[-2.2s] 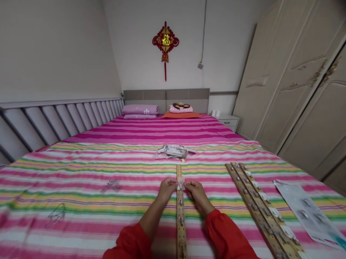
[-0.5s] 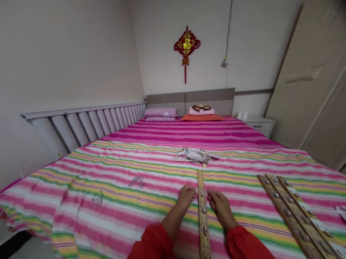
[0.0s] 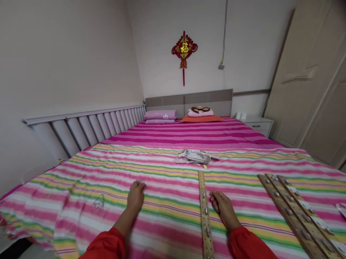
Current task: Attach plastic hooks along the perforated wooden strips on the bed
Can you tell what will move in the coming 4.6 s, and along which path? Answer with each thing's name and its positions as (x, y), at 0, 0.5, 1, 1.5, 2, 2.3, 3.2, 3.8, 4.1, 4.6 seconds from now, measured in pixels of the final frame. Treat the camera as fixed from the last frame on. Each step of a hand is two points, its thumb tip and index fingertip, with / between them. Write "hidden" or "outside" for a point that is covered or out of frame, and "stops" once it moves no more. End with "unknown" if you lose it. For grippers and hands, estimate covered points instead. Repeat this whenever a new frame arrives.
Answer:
clear plastic hook: (142, 185) (152, 185) (187, 194) (200, 211) (205, 218) (205, 218) (209, 208) (208, 205) (206, 190) (202, 182)
left hand: (143, 188)/(146, 186) (153, 184)/(151, 182) (189, 195)/(184, 192) (201, 210)/(198, 211) (200, 217)/(207, 209) (200, 215)/(203, 219) (203, 208)/(207, 202) (208, 203)/(203, 204) (205, 188)/(202, 188) (200, 181)/(199, 180)
right hand: (213, 188)/(212, 196) (213, 189)/(212, 196) (205, 201)/(205, 200) (207, 214)/(204, 215) (210, 222)/(212, 230) (210, 216)/(210, 218) (210, 209)/(206, 211) (213, 208)/(211, 213) (211, 188)/(210, 190) (206, 179)/(208, 183)

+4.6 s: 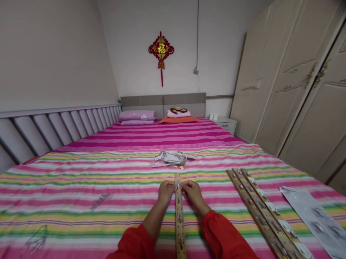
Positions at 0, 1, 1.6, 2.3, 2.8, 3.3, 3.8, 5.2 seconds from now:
clear plastic hook: (97, 204) (97, 204) (97, 204) (96, 203) (95, 203) (92, 210) (110, 222) (96, 245)
clear plastic hook: (106, 197) (106, 197) (106, 197) (106, 197) (103, 198) (99, 203) (120, 212) (126, 217)
left hand: (176, 186)/(175, 185) (177, 186)/(175, 187) (171, 185)/(171, 187) (96, 202)/(97, 206) (96, 201)/(96, 207) (89, 208)/(91, 210) (105, 223)/(107, 218) (93, 248)/(89, 245)
right hand: (181, 183)/(183, 186) (181, 184)/(182, 187) (184, 183)/(185, 189) (184, 185)/(185, 191) (184, 185)/(185, 190) (185, 186)/(185, 190) (160, 194)/(161, 194) (128, 207)/(130, 204)

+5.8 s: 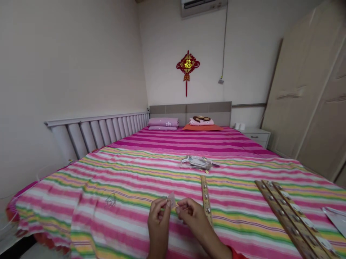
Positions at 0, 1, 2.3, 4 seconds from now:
clear plastic hook: (171, 201) (204, 203) (205, 175) (207, 180)
left hand: (171, 203)/(169, 202) (201, 200)/(198, 200) (201, 176)/(202, 176) (195, 218)/(193, 216)
right hand: (177, 208)/(178, 207) (206, 202)/(204, 211) (207, 176)/(209, 179) unknown

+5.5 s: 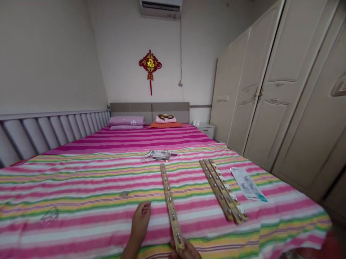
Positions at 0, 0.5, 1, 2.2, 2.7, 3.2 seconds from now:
left hand: (151, 206)/(151, 203) (152, 206)/(150, 204) (152, 206)/(151, 204) (147, 235)/(147, 232) (149, 242)/(147, 237) unknown

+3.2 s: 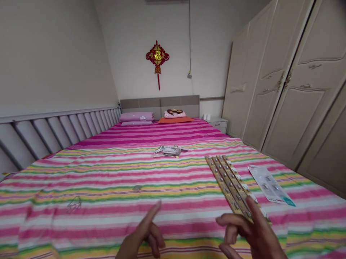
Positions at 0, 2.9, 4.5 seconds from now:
perforated wooden strip: (221, 185) (194, 192) (160, 191)
right hand: (226, 237)/(244, 198) (212, 243)/(206, 231) (165, 217)/(163, 227)

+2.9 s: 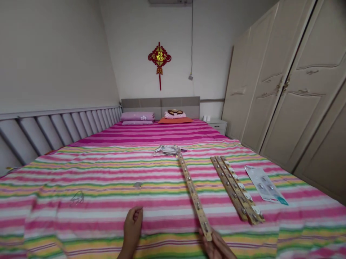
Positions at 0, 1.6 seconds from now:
perforated wooden strip: (192, 189) (160, 187)
left hand: (143, 209)/(142, 209) (145, 190)/(147, 195)
right hand: (207, 236)/(203, 226) (164, 212)/(162, 222)

